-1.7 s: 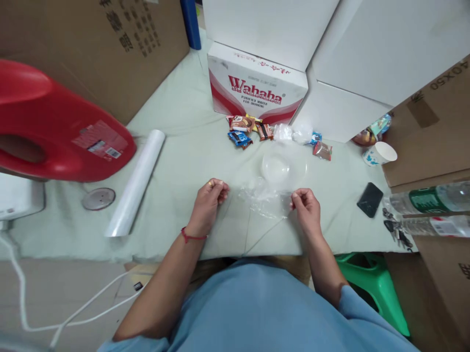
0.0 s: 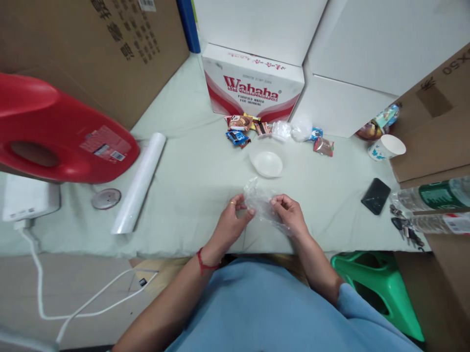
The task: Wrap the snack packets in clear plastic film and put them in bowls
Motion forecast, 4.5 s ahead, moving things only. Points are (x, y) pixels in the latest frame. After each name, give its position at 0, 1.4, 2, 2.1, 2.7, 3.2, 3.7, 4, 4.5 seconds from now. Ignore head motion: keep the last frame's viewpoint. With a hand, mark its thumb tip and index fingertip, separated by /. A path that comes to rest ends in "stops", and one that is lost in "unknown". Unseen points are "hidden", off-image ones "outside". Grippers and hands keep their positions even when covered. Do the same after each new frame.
clear plastic film sheet: (262, 205) (252, 213) (243, 214) (243, 212) (258, 212) stops
red-edged clear snack packet: (324, 147) (324, 147) (324, 147) (324, 147) (324, 147) (322, 146) (300, 148) (278, 149) (269, 163)
left hand: (255, 210)/(248, 199) (217, 199)/(221, 205) (210, 199)/(214, 203) (205, 198)/(205, 199) (223, 208)/(227, 195) stops
right hand: (271, 201)/(272, 204) (290, 205)/(290, 208) (275, 185)/(278, 194) (278, 185)/(280, 195) (300, 192)/(300, 192) (328, 144)/(334, 134) unknown

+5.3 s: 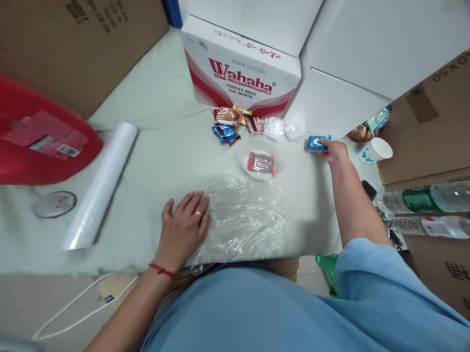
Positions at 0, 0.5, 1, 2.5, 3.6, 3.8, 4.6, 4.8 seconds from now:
clear plastic film sheet: (244, 218) (244, 218) (244, 218) (235, 219) (364, 302) (392, 320) hidden hidden
clear plastic bowl: (261, 159) (261, 159) hidden (318, 146) stops
blue and white snack packet: (318, 144) (268, 143) (323, 140) stops
clear plastic film sheet: (295, 125) (295, 125) (295, 125) (295, 125) (295, 125) (295, 125) (268, 165) (245, 178)
left hand: (207, 213)/(212, 198) (207, 213)/(211, 199) (206, 213)/(211, 200) (195, 208)/(195, 190) (207, 207)/(211, 199) (209, 206)/(212, 199) (235, 193)/(231, 175) (243, 183)/(242, 172)
right hand: (320, 137)/(326, 138) (264, 140)/(272, 137) unknown

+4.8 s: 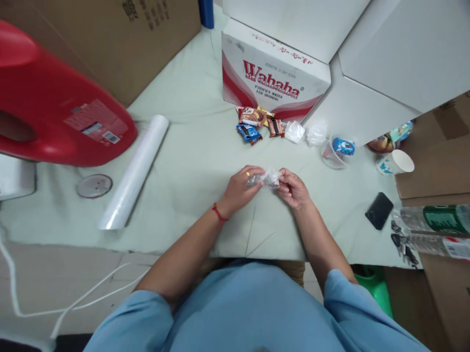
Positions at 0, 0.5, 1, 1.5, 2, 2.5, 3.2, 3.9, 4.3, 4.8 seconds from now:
clear plastic film sheet: (267, 178) (255, 178) (259, 184) (265, 189) (256, 176) (254, 184) (266, 199) (270, 194) (264, 195) (279, 197)
left hand: (266, 182)/(264, 171) (243, 159)/(240, 172) (237, 161)/(239, 163) (258, 177)/(255, 172) (224, 152)/(225, 158) (238, 159)/(239, 163) (244, 184)/(243, 171) (238, 201)/(252, 198) (242, 186)/(242, 199) (239, 195)/(259, 181)
right hand: (280, 177)/(283, 176) (264, 184)/(271, 175) (280, 173)/(280, 177) (278, 176)/(278, 178) (293, 167)/(291, 172) (277, 188)/(280, 177) (295, 185)/(298, 188) (288, 175)/(291, 179) (293, 179)/(295, 182) (298, 182)/(299, 184)

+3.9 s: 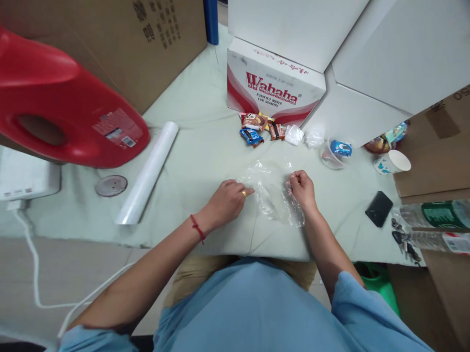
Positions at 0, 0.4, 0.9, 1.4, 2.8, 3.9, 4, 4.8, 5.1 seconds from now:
clear plastic film sheet: (272, 193) (267, 194) (281, 195) (269, 183) (253, 182) (271, 199) (269, 198) (262, 195) (262, 197)
left hand: (242, 199)/(255, 196) (245, 184)/(246, 197) (243, 194)/(262, 180) (231, 190)/(241, 196) (233, 192)/(236, 194) (248, 180)/(255, 179) (252, 182)/(256, 178) (244, 189)/(240, 170) (243, 192)/(240, 172)
right hand: (288, 174)/(292, 178) (294, 178)/(295, 181) (298, 181)/(299, 183) (304, 181)/(302, 183) (272, 175)/(260, 164) unknown

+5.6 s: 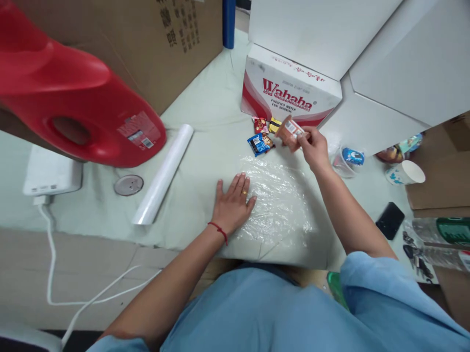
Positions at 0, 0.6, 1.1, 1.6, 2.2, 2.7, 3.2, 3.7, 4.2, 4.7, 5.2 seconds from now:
clear plastic film sheet: (274, 203) (274, 203) (274, 203) (269, 201) (270, 185) (268, 187) (270, 188) (267, 189) (260, 187) (277, 197) (279, 199)
brown biscuit packet: (291, 133) (272, 195) (276, 197) (274, 196) (274, 196) (271, 194) (272, 196) (272, 195) (264, 190) (272, 197) (272, 196)
left hand: (254, 197)/(252, 178) (254, 197)/(251, 177) (246, 201)/(248, 182) (232, 215)/(239, 211) (237, 178)/(233, 182) (241, 192)/(247, 193) (265, 201)/(274, 193) (267, 200)/(275, 193) (240, 185)/(230, 178) (268, 199)/(277, 197) (268, 211)/(281, 202)
right hand: (296, 134)/(294, 131) (276, 207)/(271, 188) (284, 219)/(280, 197) (304, 228)/(297, 227) (307, 189)/(305, 191) (279, 194)/(277, 193) (280, 177)/(275, 176) (277, 181)/(272, 180) (265, 206)/(255, 196) (268, 212)/(259, 207) (295, 202)/(294, 200)

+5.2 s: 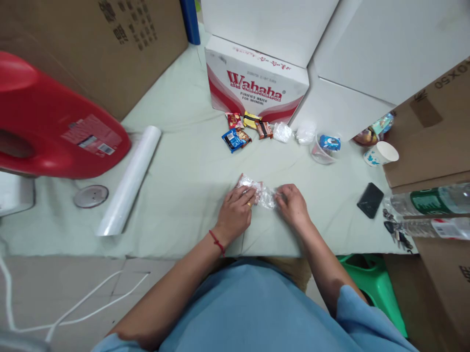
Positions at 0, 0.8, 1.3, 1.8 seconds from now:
clear plastic film sheet: (259, 193) (315, 157) (343, 139) hidden
brown biscuit packet: (250, 190) (313, 156) (343, 139) hidden
left hand: (248, 206)/(261, 196) (225, 220)/(231, 212) stops
right hand: (275, 194)/(275, 192) (241, 190)/(235, 180) (347, 143)/(349, 137) (331, 155)/(331, 154)

